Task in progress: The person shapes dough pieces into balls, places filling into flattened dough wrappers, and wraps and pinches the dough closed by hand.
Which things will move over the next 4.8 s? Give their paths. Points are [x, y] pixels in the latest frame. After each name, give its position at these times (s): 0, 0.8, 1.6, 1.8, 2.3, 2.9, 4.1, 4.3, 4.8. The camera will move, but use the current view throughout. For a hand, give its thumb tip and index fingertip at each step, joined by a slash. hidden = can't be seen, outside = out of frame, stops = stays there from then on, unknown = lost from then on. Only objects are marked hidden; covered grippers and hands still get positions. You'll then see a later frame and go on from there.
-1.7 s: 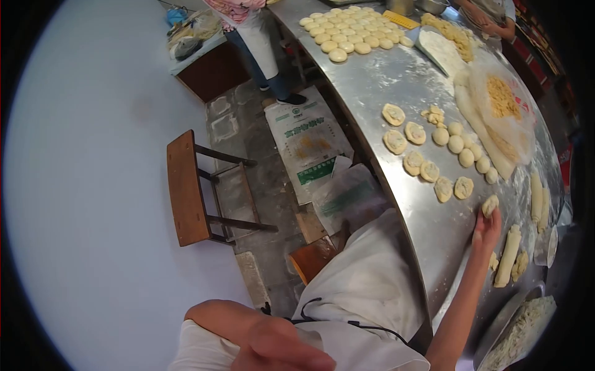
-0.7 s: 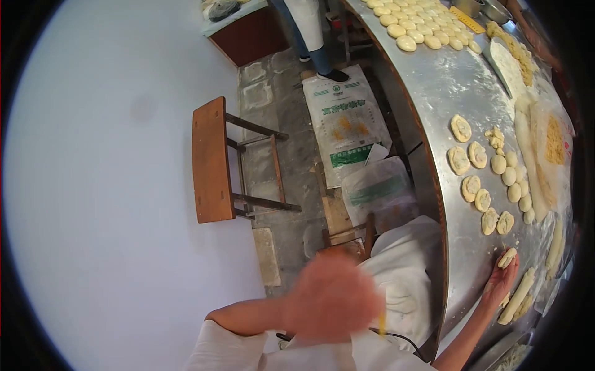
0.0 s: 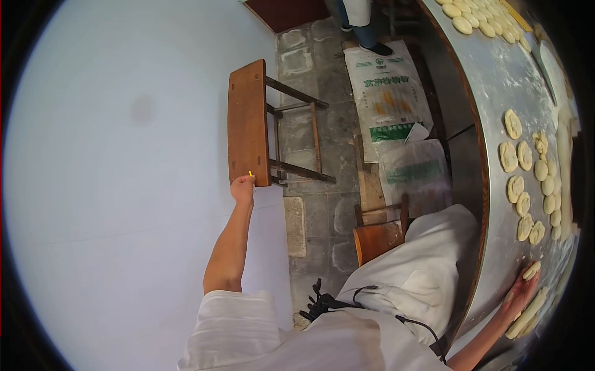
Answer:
cigarette: [251, 173] [258, 172] [258, 173] [259, 171] [275, 187] [275, 187] hidden hidden hidden
filled dough piece: [532, 270] [531, 270] [531, 270] [531, 270] [525, 268] [524, 236] hidden hidden hidden
left hand: [253, 176]/[251, 177] [260, 173]/[255, 177] [261, 174]/[255, 179] [260, 170]/[255, 179] [377, 166]/[383, 165] [530, 223]/[529, 230] unknown

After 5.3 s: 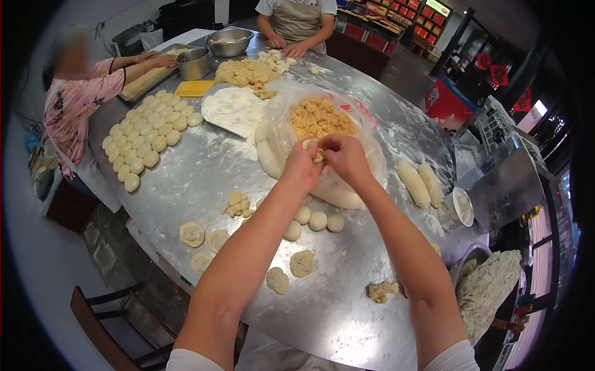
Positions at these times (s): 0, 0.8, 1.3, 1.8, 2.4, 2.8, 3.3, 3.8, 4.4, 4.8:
filled dough piece: [314, 150] [312, 178] [306, 176] [297, 187] [328, 302] [334, 329] [350, 331] [345, 342] [353, 343] [355, 348]
pinch of golden filling: [319, 151] [317, 179] [311, 177] [298, 184] hidden hidden hidden hidden hidden hidden
left hand: [314, 140]/[315, 132] [311, 167]/[315, 159] [311, 170]/[311, 159] [297, 186]/[300, 178] [332, 299]/[334, 292] [328, 315]/[335, 311] [355, 325]/[356, 320] [337, 332]/[346, 327] [365, 345]/[365, 338] [351, 344]/[363, 335]
right hand: [325, 153]/[321, 148] [327, 177]/[328, 170] [324, 176]/[323, 170] [343, 155]/[349, 132] [318, 319]/[325, 288] [329, 345]/[337, 312] [343, 348]/[351, 326] [342, 359]/[352, 317] [341, 346]/[345, 327] [365, 343]/[353, 342]

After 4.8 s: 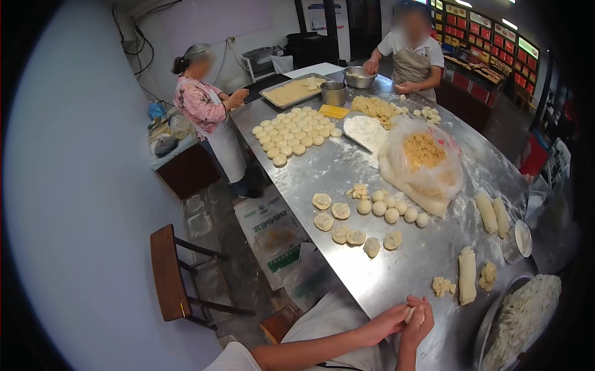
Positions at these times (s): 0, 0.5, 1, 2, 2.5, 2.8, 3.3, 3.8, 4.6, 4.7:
left hand: [407, 309]/[418, 309] [409, 312]/[418, 309] [405, 306]/[413, 309] [406, 300]/[416, 307] [401, 307]/[409, 318] [400, 302]/[413, 308] [403, 302]/[413, 311] [399, 300]/[411, 309] [403, 304]/[412, 313] [407, 306]/[414, 315]
right hand: [419, 306]/[410, 305] [425, 308]/[413, 308] [411, 309]/[413, 295] [414, 301]/[406, 295] [411, 305]/[405, 296] [414, 307]/[413, 292] [417, 302]/[409, 294] [411, 301]/[407, 290] [409, 317]/[411, 303] [412, 316]/[415, 304]

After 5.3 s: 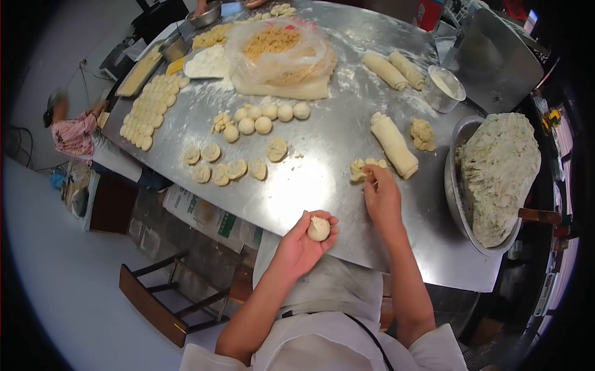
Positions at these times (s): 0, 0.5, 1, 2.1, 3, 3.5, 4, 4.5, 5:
filled dough piece: [319, 228] [329, 227] [318, 229] [311, 213] [283, 123] [279, 127] stops
flat dough wrapper with filling: [276, 149] [276, 149] [276, 149] [276, 149] [276, 149] [276, 149] [273, 152] [310, 181] [312, 179]
left hand: [306, 214]/[326, 212] [316, 210]/[336, 201] [302, 215]/[326, 212] [276, 208]/[281, 200] [280, 202]/[284, 194] [277, 202]/[280, 193] [277, 202]/[278, 194] [278, 203]/[280, 195] [257, 154]/[253, 133]
right hand: [369, 180]/[372, 167] [324, 225]/[322, 208] [309, 219]/[306, 211] [321, 228]/[330, 200] [277, 132]/[282, 115] [288, 135]/[290, 130] [266, 150]/[275, 145] [306, 171]/[308, 167] [345, 183]/[344, 179]

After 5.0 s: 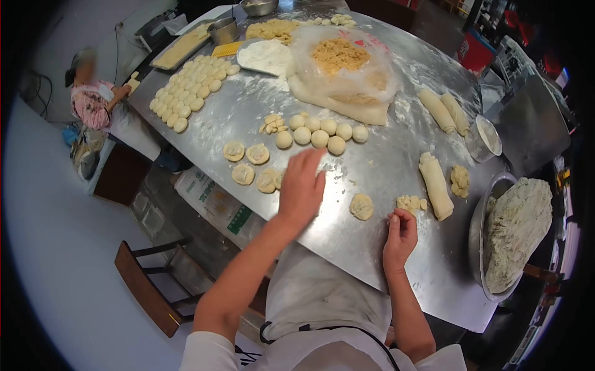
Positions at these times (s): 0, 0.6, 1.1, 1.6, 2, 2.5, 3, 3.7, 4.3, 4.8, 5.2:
round dough ball: [320, 139] [321, 139] [367, 219] [374, 252] [380, 257] [371, 256] [374, 260] [382, 274] [376, 255] [379, 244] [377, 244]
left hand: [322, 173]/[323, 151] [319, 145]/[322, 132] [356, 219]/[368, 215] [369, 247]/[383, 248] [372, 248]/[388, 250] [362, 243]/[381, 247] [368, 244]/[385, 243] [390, 260]/[397, 274] [385, 247]/[393, 242] [348, 244]/[354, 234] [348, 240]/[356, 232]
right hand: [394, 218]/[394, 213] [384, 220]/[385, 215] [382, 232]/[395, 202] [385, 245]/[376, 233] [384, 246]/[371, 239] [375, 243]/[360, 241] [375, 251]/[365, 241] [391, 261]/[402, 265] [424, 221]/[423, 222] [405, 245]/[405, 248] [369, 255]/[379, 231]

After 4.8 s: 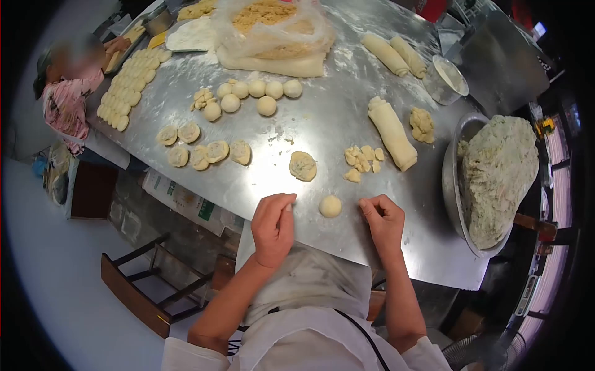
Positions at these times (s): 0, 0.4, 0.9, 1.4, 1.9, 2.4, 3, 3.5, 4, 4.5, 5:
filled dough piece: [267, 106] [267, 106] [267, 106] [267, 106] [269, 107] [292, 129] [342, 219] [351, 223] [332, 226] [331, 230] [321, 232]
round dough ball: [330, 206] [329, 206] [254, 117] [247, 107] stops
left hand: [288, 210]/[292, 198] [289, 206]/[294, 196] [285, 209]/[289, 196] [286, 208]/[288, 194] [269, 114]/[259, 89] [278, 119]/[295, 120] [339, 212]/[356, 210] [336, 213]/[356, 213] [323, 211]/[347, 208] [344, 219]/[357, 222] [351, 218]/[358, 228]
right hand: [362, 203]/[364, 207] [319, 220]/[325, 190] [244, 130]/[243, 105] [293, 127]/[291, 120] [352, 178]/[351, 172] [354, 178]/[356, 168] [344, 213]/[338, 197] [346, 215]/[332, 207] [334, 216]/[324, 208] [353, 233]/[353, 228] [381, 194]/[376, 193]

